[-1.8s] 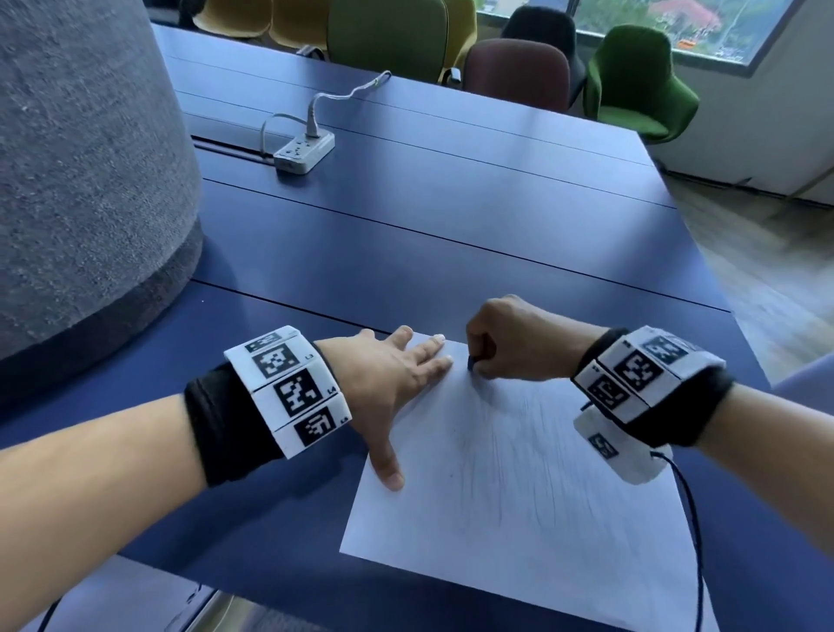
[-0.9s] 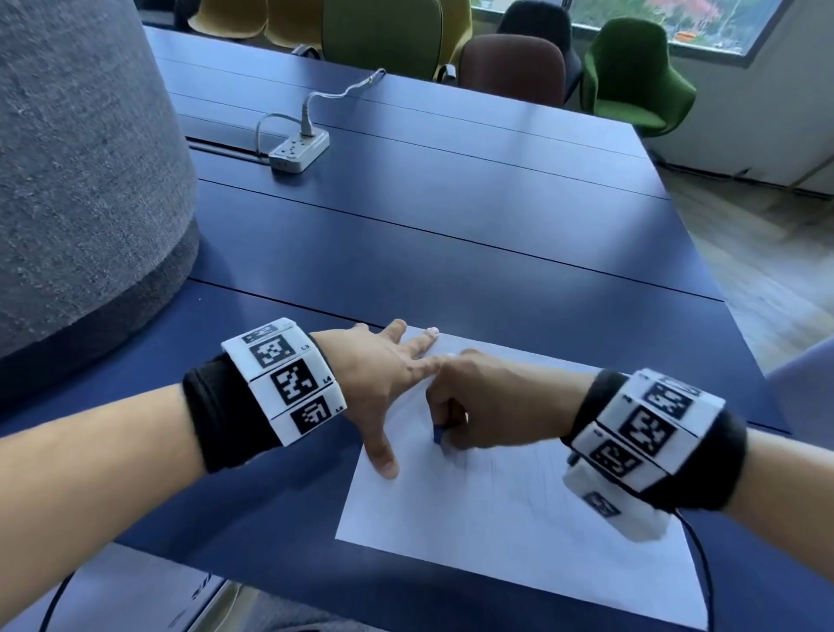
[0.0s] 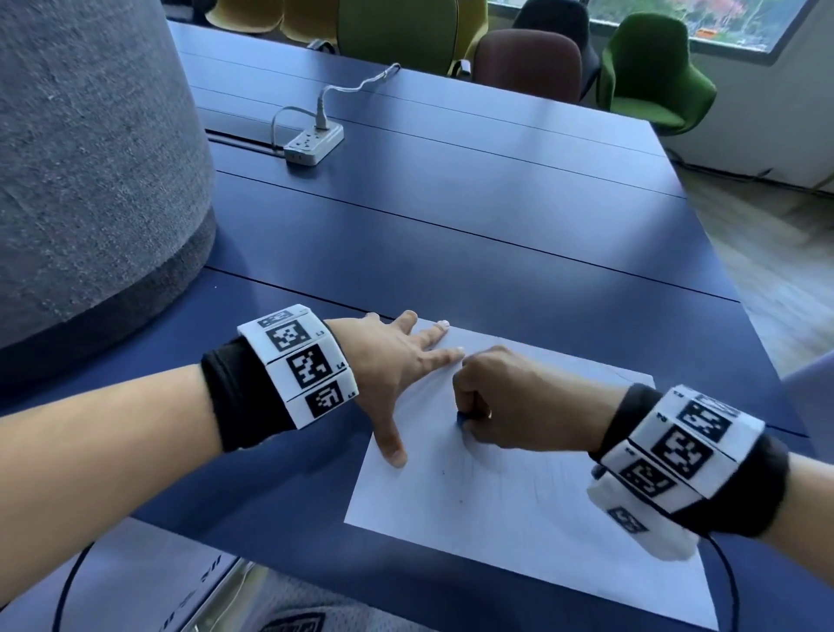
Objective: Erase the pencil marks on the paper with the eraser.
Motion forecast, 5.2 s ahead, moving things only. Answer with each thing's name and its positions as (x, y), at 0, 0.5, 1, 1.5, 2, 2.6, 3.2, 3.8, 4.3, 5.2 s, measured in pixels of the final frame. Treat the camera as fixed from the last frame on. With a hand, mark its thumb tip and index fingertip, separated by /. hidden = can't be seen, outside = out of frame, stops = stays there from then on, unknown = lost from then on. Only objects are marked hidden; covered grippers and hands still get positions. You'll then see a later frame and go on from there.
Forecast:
small blue eraser: (464, 417) (446, 428) (461, 430) (456, 481) (462, 402) (459, 391) (448, 415) (465, 440) (472, 420) (469, 398)
right hand: (471, 417)/(477, 419) (454, 426)/(455, 426) (471, 433)/(474, 431) (466, 480)/(460, 480) (469, 406)/(472, 401) (467, 392)/(478, 390) (454, 416)/(455, 409) (472, 440)/(472, 441) (475, 418)/(477, 417) (474, 401)/(480, 398)

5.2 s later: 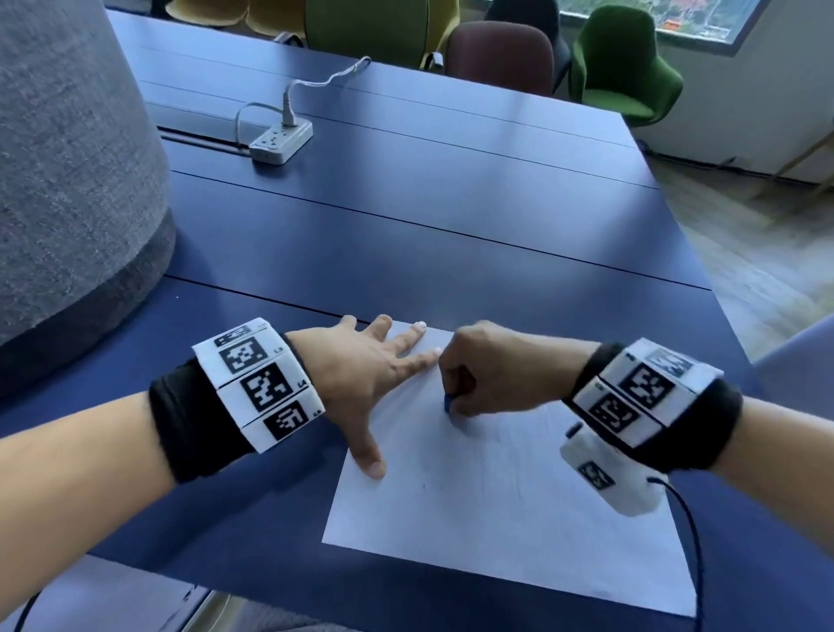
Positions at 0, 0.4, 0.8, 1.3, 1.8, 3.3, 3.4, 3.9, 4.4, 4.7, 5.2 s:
small blue eraser: (450, 403) (448, 395) (457, 357) (463, 388) (462, 361) (559, 492) stops
left hand: (374, 476)/(442, 349) (375, 477)/(442, 352) (376, 474)/(441, 348) (378, 475)/(441, 347) (376, 474)/(441, 347) (442, 504)/(468, 377) (473, 594)/(505, 462) (435, 580)/(415, 478) (458, 560)/(450, 425) (496, 471)/(476, 370) (488, 499)/(473, 388)
right hand: (455, 405)/(461, 403) (455, 395)/(460, 391) (461, 357)/(465, 359) (467, 386)/(469, 386) (470, 360)/(474, 360) (546, 500)/(561, 500) (546, 500)/(558, 499) (546, 503)/(557, 500) (543, 500)/(558, 500) (543, 499)/(556, 498) (545, 495)/(555, 493)

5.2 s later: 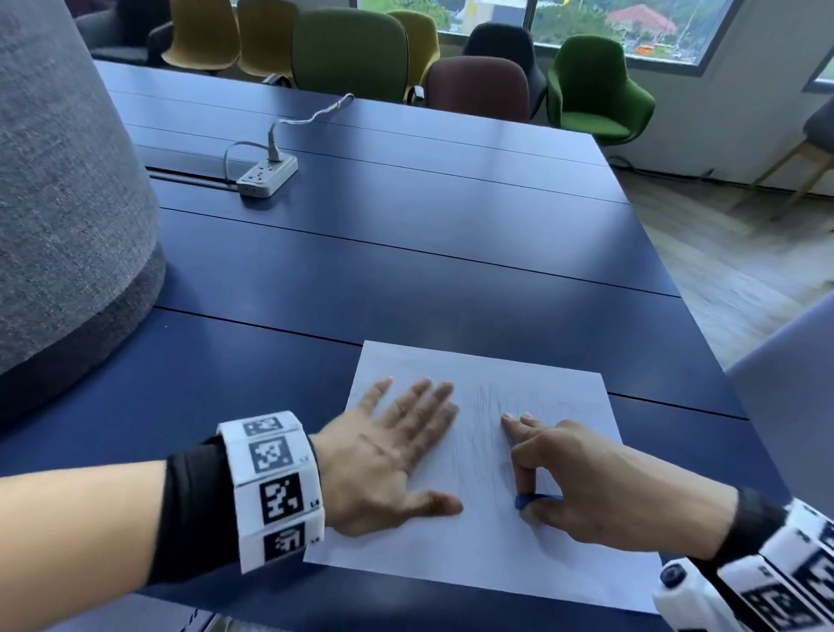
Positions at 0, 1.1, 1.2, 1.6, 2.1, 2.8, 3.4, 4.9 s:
small blue eraser: (529, 500) (521, 486) (507, 445) (459, 371) (453, 384) (457, 379) (452, 392) (447, 499)
left hand: (460, 505)/(449, 401) (417, 452)/(418, 368) (415, 454)/(430, 367) (414, 454)/(443, 367) (401, 476)/(445, 364) stops
right hand: (518, 501)/(528, 497) (518, 490)/(527, 489) (503, 446)/(508, 448) (464, 371)/(467, 375) (456, 387)/(455, 387) (463, 381)/(465, 382) (460, 394)/(462, 399) (454, 497)/(448, 499)

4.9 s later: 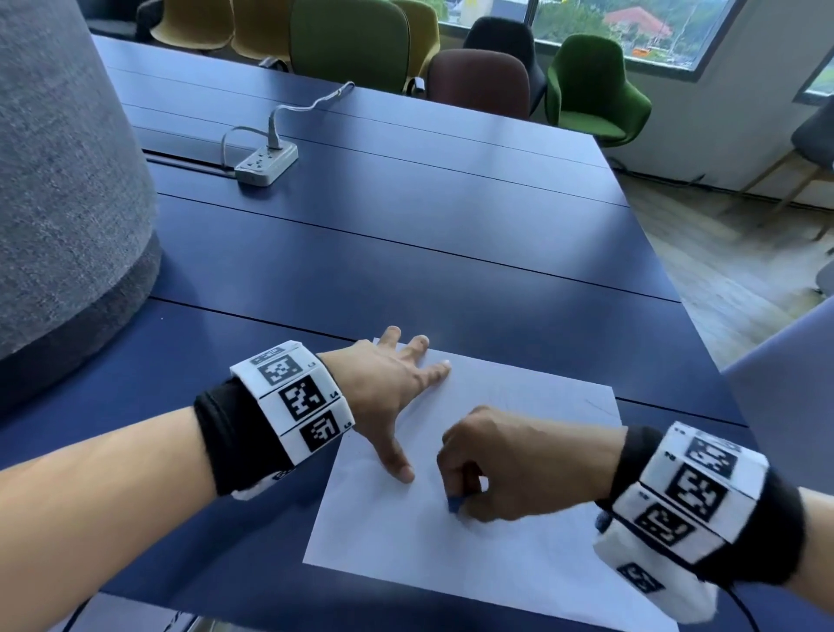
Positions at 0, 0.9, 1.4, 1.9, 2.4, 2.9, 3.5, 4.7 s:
small blue eraser: (456, 503) (463, 392) (463, 439) (461, 467) (463, 423) (475, 385) (471, 403) (475, 482)
right hand: (464, 501)/(457, 503) (468, 397)/(472, 397) (470, 443)/(469, 445) (465, 462)/(463, 460) (471, 422)/(475, 421) (484, 389)/(489, 389) (481, 405)/(482, 403) (486, 482)/(488, 481)

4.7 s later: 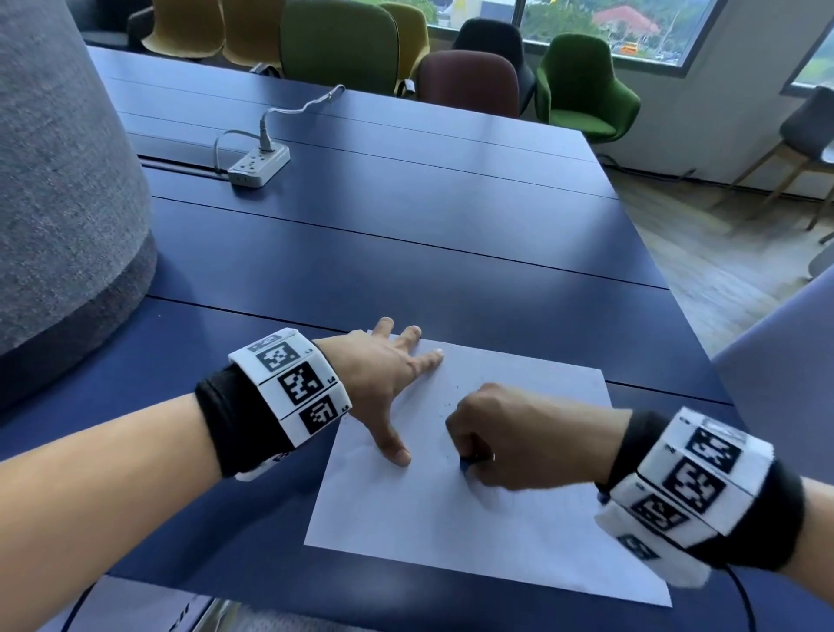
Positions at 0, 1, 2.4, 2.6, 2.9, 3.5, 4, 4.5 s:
small blue eraser: (467, 463) (456, 452) (473, 371) (465, 393) (465, 401) (460, 411) (467, 373) (463, 442)
left hand: (400, 464)/(441, 349) (399, 464)/(441, 352) (387, 476)/(456, 361) (384, 479)/(454, 362) stops
right hand: (477, 462)/(479, 461) (461, 453)/(461, 451) (479, 374)/(478, 376) (469, 392)/(468, 393) (471, 402)/(471, 403) (470, 412)/(463, 412) (472, 376)/(473, 376) (471, 444)/(469, 443)

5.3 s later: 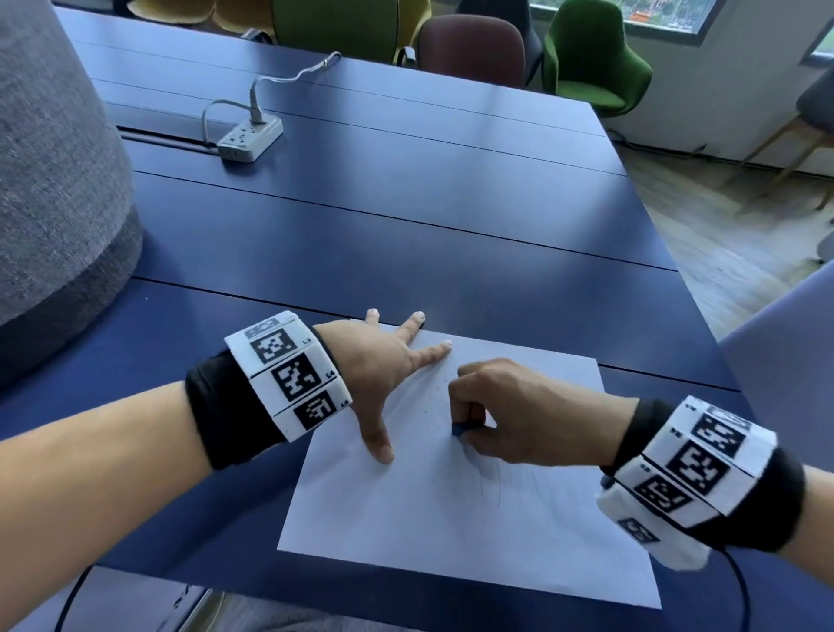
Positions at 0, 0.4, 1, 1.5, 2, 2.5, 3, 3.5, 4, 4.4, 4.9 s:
small blue eraser: (459, 429) (459, 489) (466, 472) (466, 418) (473, 357) (472, 398) (473, 418) (472, 416) (472, 501) (476, 461) (554, 530)
right hand: (469, 432)/(466, 433) (472, 482)/(461, 489) (481, 475)/(474, 475) (472, 421)/(468, 419) (480, 363)/(478, 362) (480, 398)/(477, 398) (482, 423)/(479, 426) (478, 422)/(476, 422) (482, 496)/(477, 503) (482, 463)/(482, 466) (518, 524)/(523, 523)

